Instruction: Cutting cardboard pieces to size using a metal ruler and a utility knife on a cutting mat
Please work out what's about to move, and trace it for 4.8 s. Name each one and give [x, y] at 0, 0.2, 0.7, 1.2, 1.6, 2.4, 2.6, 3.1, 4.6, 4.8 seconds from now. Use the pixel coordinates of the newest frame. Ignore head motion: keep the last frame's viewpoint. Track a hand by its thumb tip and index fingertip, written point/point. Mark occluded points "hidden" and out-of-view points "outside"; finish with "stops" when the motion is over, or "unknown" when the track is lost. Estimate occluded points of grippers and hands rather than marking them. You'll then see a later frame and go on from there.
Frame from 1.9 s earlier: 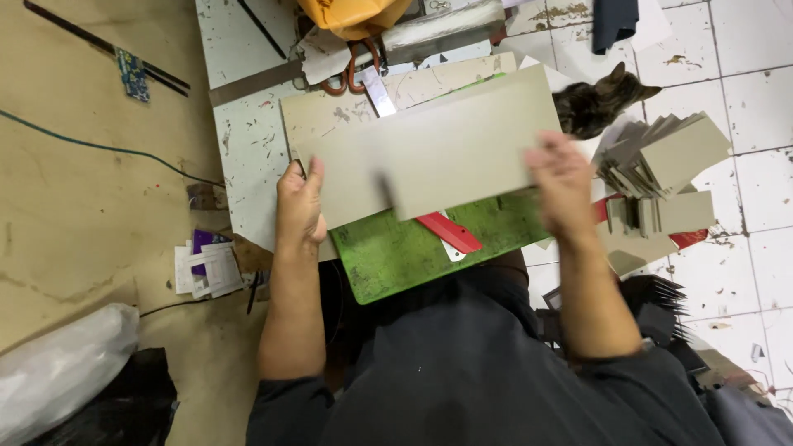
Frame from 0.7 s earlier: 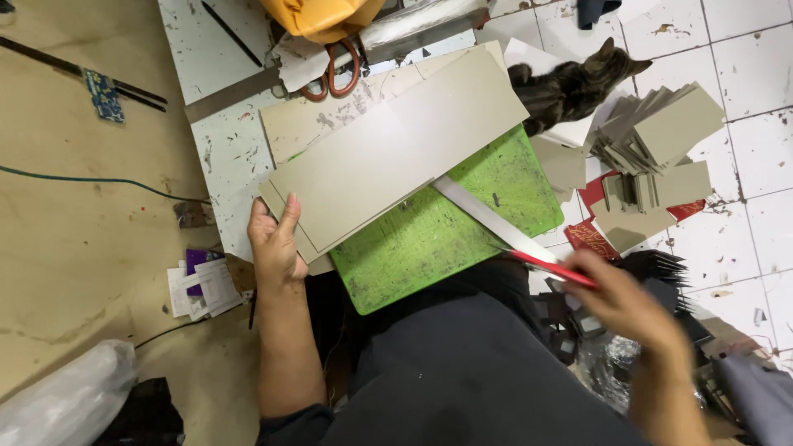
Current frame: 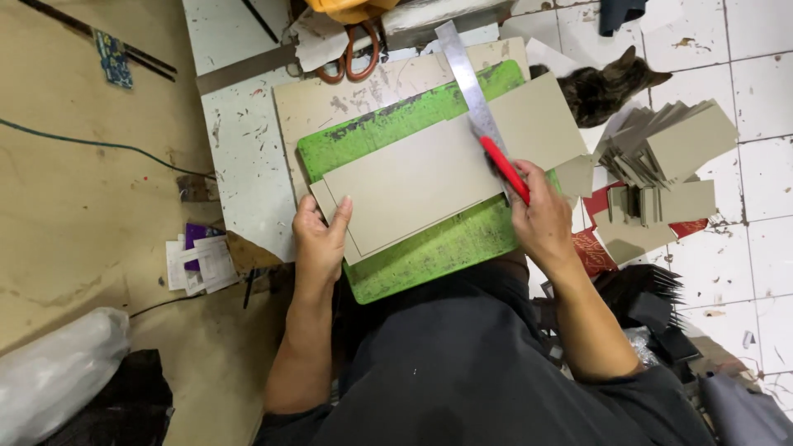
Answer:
metal ruler: [478, 109] [477, 111] [489, 129] stops
left hand: [334, 202]/[323, 200] [330, 208]/[311, 199] [328, 231]/[309, 209] [322, 229]/[312, 209] [365, 249]/[301, 181] [367, 274]/[300, 187] [337, 250]/[284, 209] [333, 247]/[311, 215] [447, 224]/[426, 141] [448, 221]/[427, 148]
right hand: [508, 189]/[514, 164] [494, 200]/[518, 164] [557, 142]/[578, 118] [561, 142]/[577, 120] [530, 143]/[561, 94] [425, 241]/[375, 171] [422, 241]/[372, 174] [421, 242]/[374, 175] [491, 179]/[503, 142] [500, 180]/[519, 143]

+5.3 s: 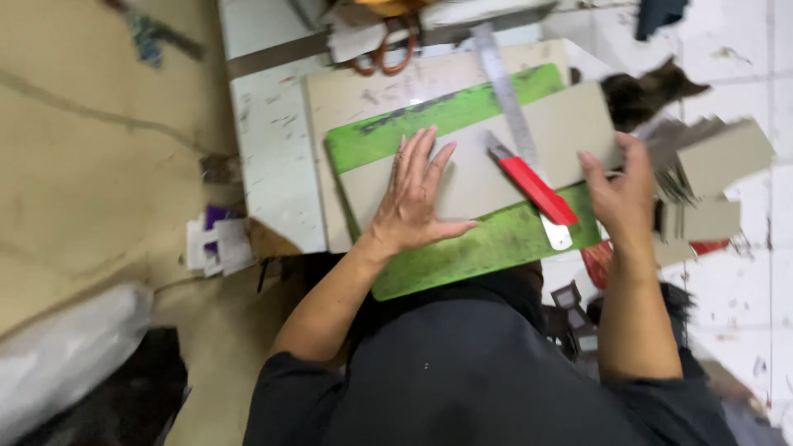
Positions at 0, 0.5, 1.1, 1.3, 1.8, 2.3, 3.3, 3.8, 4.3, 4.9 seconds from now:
metal ruler: [522, 136] [522, 136] [522, 136] [522, 136] [522, 136] [522, 136] [522, 136] [515, 126] [492, 163] [474, 176]
red utility knife: [530, 182] [530, 182] [530, 182] [530, 182] [530, 182] [530, 182] [525, 175] [552, 205] [515, 259] [487, 269]
left hand: [477, 226]/[452, 144] [342, 241]/[328, 217] [344, 240]/[340, 218] [349, 240]/[342, 217] [361, 246]/[344, 217] [432, 220]/[399, 164] [475, 221]/[463, 146] [478, 220]/[463, 149] [468, 185]/[460, 141] [460, 170]/[464, 138]
right hand: [587, 154]/[614, 137] [590, 154]/[617, 136] [588, 154]/[617, 134] [588, 153]/[615, 135] [596, 158]/[621, 138] [602, 155]/[619, 138] [517, 204]/[545, 173] [540, 225]/[569, 208] [505, 269]/[521, 230] [493, 278]/[499, 244]

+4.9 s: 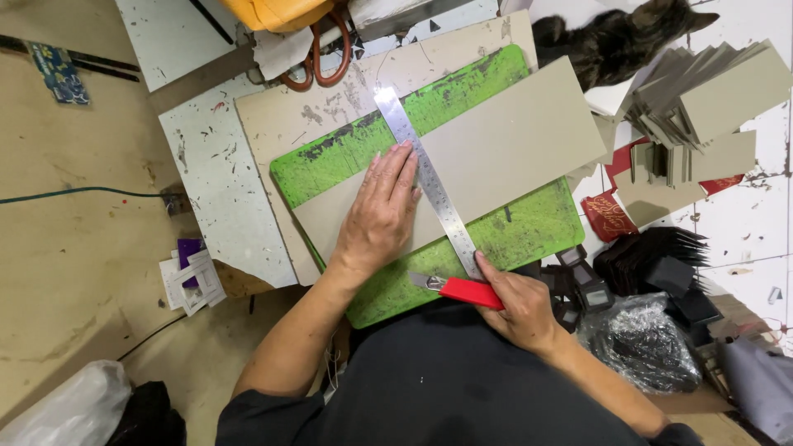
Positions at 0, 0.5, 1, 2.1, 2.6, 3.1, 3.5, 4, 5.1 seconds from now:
red utility knife: [463, 290] [463, 290] [464, 292] [464, 291] [466, 290] [467, 290] [466, 289] [465, 290] [448, 172]
left hand: [419, 191]/[417, 156] [419, 189]/[418, 156] [419, 187]/[419, 155] [421, 189]/[419, 155] [421, 188]/[420, 155] [421, 188]/[419, 155] [422, 189]/[420, 154] [421, 190]/[418, 156] [450, 236]/[418, 161]
right hand: [472, 297]/[473, 261] [471, 294]/[473, 258] [470, 294]/[471, 259] [476, 290]/[472, 259] [478, 289]/[474, 259] [477, 290]/[474, 257] [477, 290]/[474, 258] [476, 291]/[474, 261] [469, 215]/[457, 169]

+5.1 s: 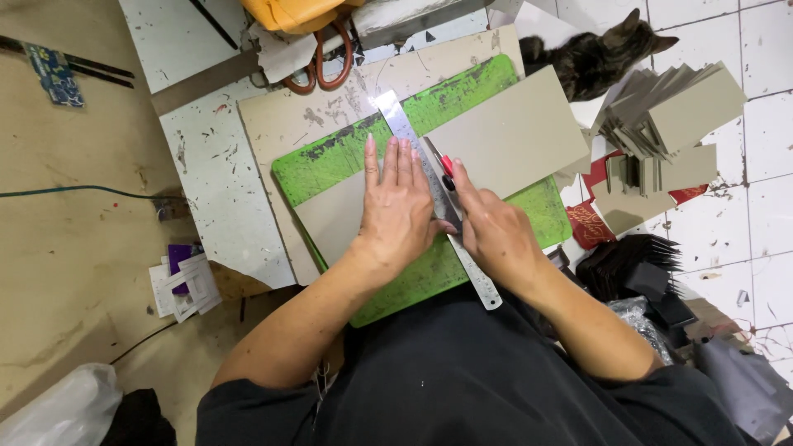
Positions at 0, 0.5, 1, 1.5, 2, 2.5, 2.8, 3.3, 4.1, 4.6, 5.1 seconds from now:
red utility knife: [447, 167] [456, 198] [469, 192] [437, 164] [493, 228] [439, 166] [476, 241] [447, 170] [494, 247] [437, 164] [486, 256]
right hand: [468, 209]/[456, 164] [478, 247]/[458, 196] [496, 246]/[476, 193] [458, 209]/[437, 160] [525, 283]/[503, 230] [465, 215]/[440, 167] [506, 300]/[484, 245] [473, 215]/[453, 165] [528, 299]/[502, 246] [459, 214]/[436, 165] [521, 307]/[494, 257]

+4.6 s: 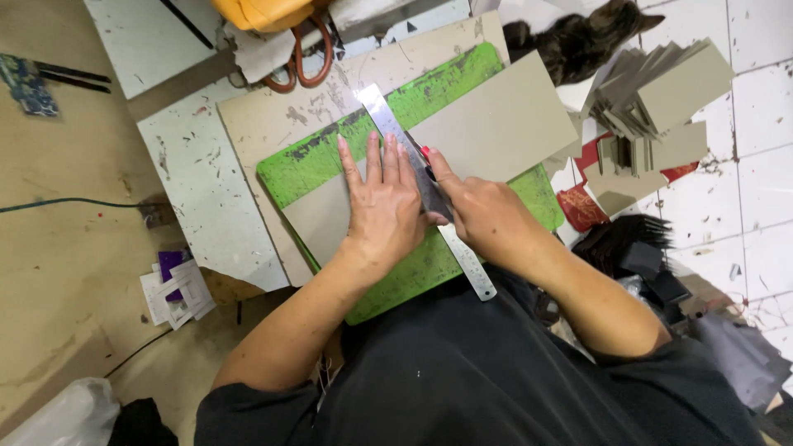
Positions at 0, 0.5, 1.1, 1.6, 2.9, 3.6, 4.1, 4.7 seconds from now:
red utility knife: [426, 154] [480, 244] [427, 156] [477, 246] [487, 234] [466, 227] [431, 154] [478, 252]
right hand: [451, 203]/[425, 154] [517, 294]/[488, 245] [455, 205]/[429, 155] [512, 297]/[483, 248] [526, 290]/[498, 233] [495, 284]/[471, 229] [462, 203]/[436, 154] [514, 304]/[488, 254]

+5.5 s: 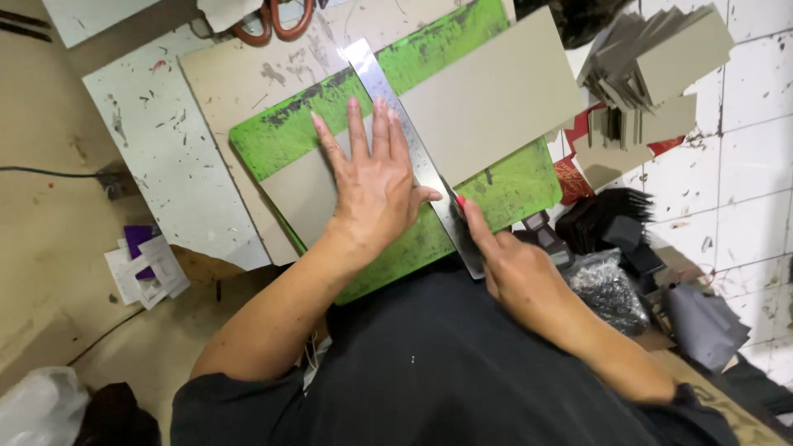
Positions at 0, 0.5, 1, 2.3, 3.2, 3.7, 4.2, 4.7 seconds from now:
metal ruler: [416, 159] [420, 166] [420, 163] [423, 173] [440, 104] stops
red utility knife: [461, 202] [470, 164] [441, 161] [474, 212] [511, 178] [436, 137] [418, 124] [469, 190]
left hand: [442, 196]/[394, 118] [440, 200]/[394, 118] [437, 198]/[393, 117] [422, 207]/[366, 125] [414, 220]/[378, 130] [416, 211]/[381, 140] [417, 207]/[381, 139] [412, 214]/[375, 145]
right hand: [490, 259]/[468, 207] [504, 230]/[479, 161] [473, 221]/[446, 164] [453, 266]/[474, 204] [486, 193]/[504, 162] [458, 185]/[446, 134] [448, 181]/[423, 127] [486, 235]/[468, 188]

